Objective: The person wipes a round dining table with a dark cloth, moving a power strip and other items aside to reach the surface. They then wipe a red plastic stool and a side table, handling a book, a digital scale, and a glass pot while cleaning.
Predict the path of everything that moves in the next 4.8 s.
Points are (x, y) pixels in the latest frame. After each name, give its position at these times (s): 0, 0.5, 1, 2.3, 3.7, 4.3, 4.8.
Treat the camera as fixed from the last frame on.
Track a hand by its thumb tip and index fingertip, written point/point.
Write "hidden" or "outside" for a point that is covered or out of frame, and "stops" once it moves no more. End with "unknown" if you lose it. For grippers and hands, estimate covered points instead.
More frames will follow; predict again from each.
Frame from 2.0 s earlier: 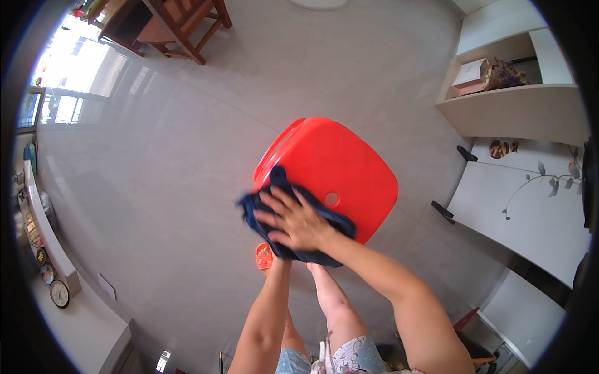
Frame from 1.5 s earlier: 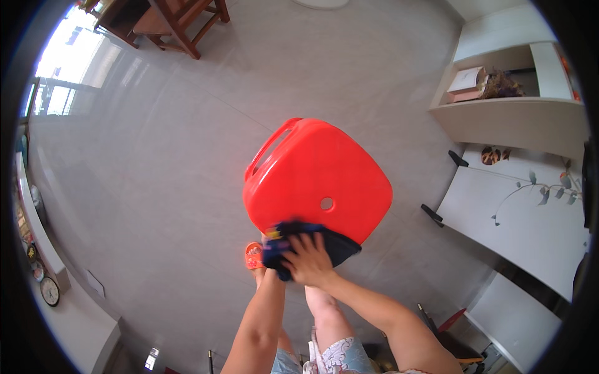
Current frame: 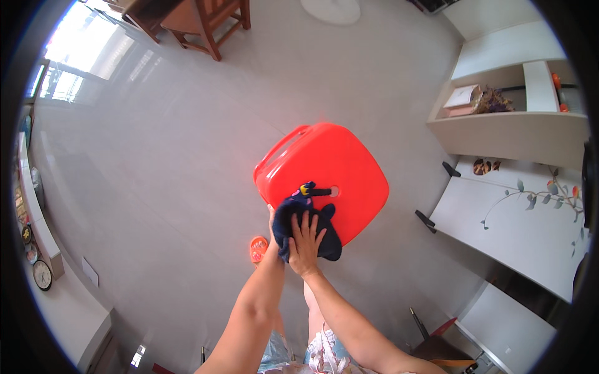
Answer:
red plastic stool: (323, 182) (113, 232) (47, 279) hidden hidden hidden hidden
dark blue cloth: (305, 227) (142, 261) (169, 141) (58, 49) hidden hidden hidden
left hand: (274, 199)/(289, 194) (124, 250)/(142, 232) (68, 303)/(68, 283) unknown
right hand: (286, 237)/(295, 214) (165, 281)/(158, 279) (171, 115)/(168, 117) unknown

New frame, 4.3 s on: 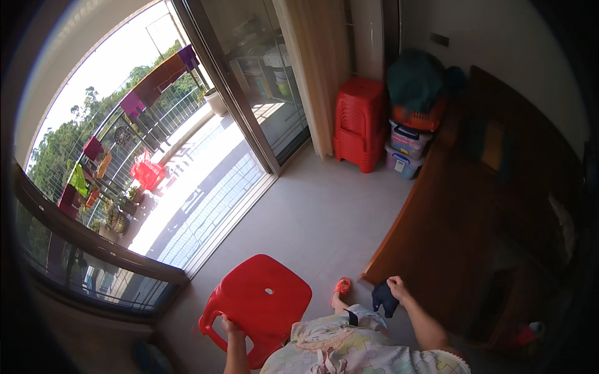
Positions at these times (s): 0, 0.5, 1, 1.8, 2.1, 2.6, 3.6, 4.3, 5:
red plastic stool: (259, 304) (311, 134) (348, 79) (367, 79) (367, 92) (367, 94) hidden hidden hidden
dark blue cloth: (385, 298) (362, 187) (365, 122) (373, 103) (373, 111) (354, 139) (297, 220) (249, 273) outside
left hand: (222, 313)/(231, 304) (266, 144)/(274, 143) (320, 72)/(328, 74) (349, 74)/(350, 79) (350, 88)/(348, 93) (364, 87)/(366, 87) (361, 178)/(360, 179) (395, 341)/(394, 339) outside
right hand: (385, 281)/(386, 280) (351, 186)/(361, 163) (359, 116)/(376, 106) (376, 89)/(385, 98) (378, 102)/(385, 106) (377, 127)/(380, 134) (311, 224)/(308, 235) (245, 284)/(238, 276) outside

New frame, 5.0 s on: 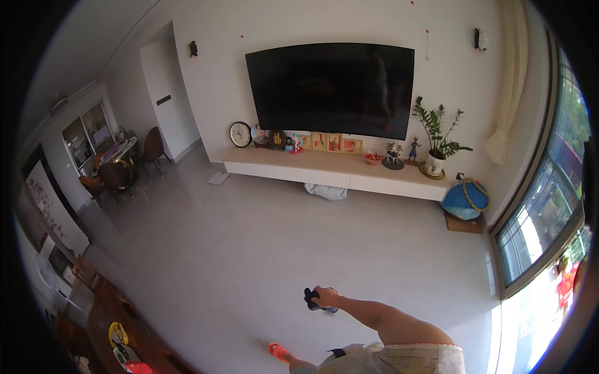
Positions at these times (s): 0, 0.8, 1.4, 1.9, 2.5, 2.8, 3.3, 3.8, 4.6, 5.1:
dark blue cloth: (316, 300) (242, 249) (204, 212) (163, 189) (146, 184) (138, 188) (98, 191) (91, 194) (82, 198) (81, 196)
left hand: outside (163, 282)/(165, 285) (134, 245)/(136, 249) (128, 216)/(130, 220) (106, 218)/(107, 220) (95, 201)/(96, 203) (79, 167)/(80, 166) (73, 170)/(74, 169) (65, 177)/(66, 175) (66, 175)/(67, 174)
right hand: (312, 300)/(315, 290) (240, 245)/(244, 249) (202, 208)/(207, 210) (163, 185)/(167, 185) (143, 184)/(147, 184) (136, 187)/(139, 187) (98, 189)/(100, 189) (102, 196)/(105, 196) (81, 198)/(83, 198) (80, 195)/(82, 196)

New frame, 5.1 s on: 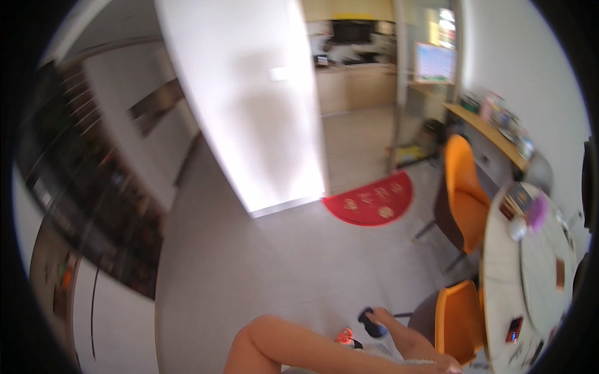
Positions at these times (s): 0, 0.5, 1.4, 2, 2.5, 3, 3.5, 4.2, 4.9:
dark blue cloth: (372, 323) (399, 268) (431, 232) (448, 221) (455, 200) (489, 144) (492, 140) (518, 161) (533, 177)
orange dining chair: (463, 196) (463, 196) (463, 196) (471, 186) (479, 193) (487, 187) stops
purple mesh food cover: (537, 211) (537, 211) (537, 211) (537, 211) (537, 211) (537, 211) (537, 211) (537, 211) (524, 245)
left hand: outside (379, 205)/(394, 206) (422, 103)/(442, 120) (474, 156)/(472, 165) (479, 175)/(480, 184) (484, 171)/(484, 177) (495, 140)/(497, 147) (512, 161)/(518, 168) (532, 178)/(533, 179)
right hand: (364, 316)/(372, 318) (396, 260)/(402, 264) (436, 232)/(435, 241) (453, 221)/(451, 229) (461, 200)/(460, 205) (489, 144)/(492, 146) (499, 139)/(502, 137) (528, 190)/(531, 195) (523, 245)/(527, 254)

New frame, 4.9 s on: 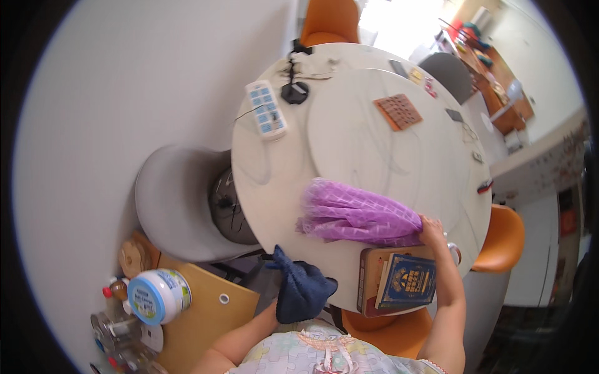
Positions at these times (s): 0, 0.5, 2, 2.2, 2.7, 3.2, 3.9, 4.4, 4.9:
dark blue cloth: (302, 288) (306, 286) (272, 178) (280, 163) (319, 234) (283, 230) (300, 219) (316, 262) (318, 263)
purple mesh food cover: (358, 214) (288, 191) (197, 197) stops
left hand: (320, 293)/(321, 288) (313, 287)/(315, 284) (296, 176)/(280, 157) (300, 159)/(290, 141) (341, 239)/(333, 219) (294, 230)/(283, 205) (328, 220)/(318, 205) (333, 279)/(328, 260) (334, 281)/(327, 263)
right hand: (422, 231)/(420, 214) (373, 222)/(366, 206) (366, 270)/(360, 266) (369, 281)/(363, 277) (386, 313)/(381, 307) (390, 315)/(387, 309) (384, 322)/(382, 316) (374, 318)/(369, 318) (450, 258)/(454, 256)

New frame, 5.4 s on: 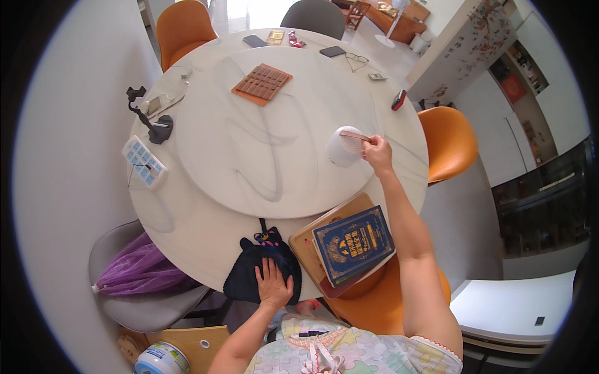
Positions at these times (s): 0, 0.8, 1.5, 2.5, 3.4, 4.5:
dark blue cloth: (263, 271) (277, 268) (287, 253) (281, 280) (202, 225) (293, 359)
white round container with brown strap handle: (346, 146) (281, 204) stops
stack of books with blue book on top: (344, 245) (347, 242) (357, 224) (352, 230) (348, 237) (344, 261)
left hand: (291, 278)/(275, 263) (304, 271)/(292, 260) (310, 255)/(304, 240) (285, 292)/(289, 276) (218, 214)/(201, 207) (261, 359)/(277, 350)
right hand: (365, 141)/(367, 144) (347, 274)/(369, 266) (345, 251)/(375, 239) (344, 264)/(367, 245) (341, 277)/(366, 260) (337, 299)/(336, 287)

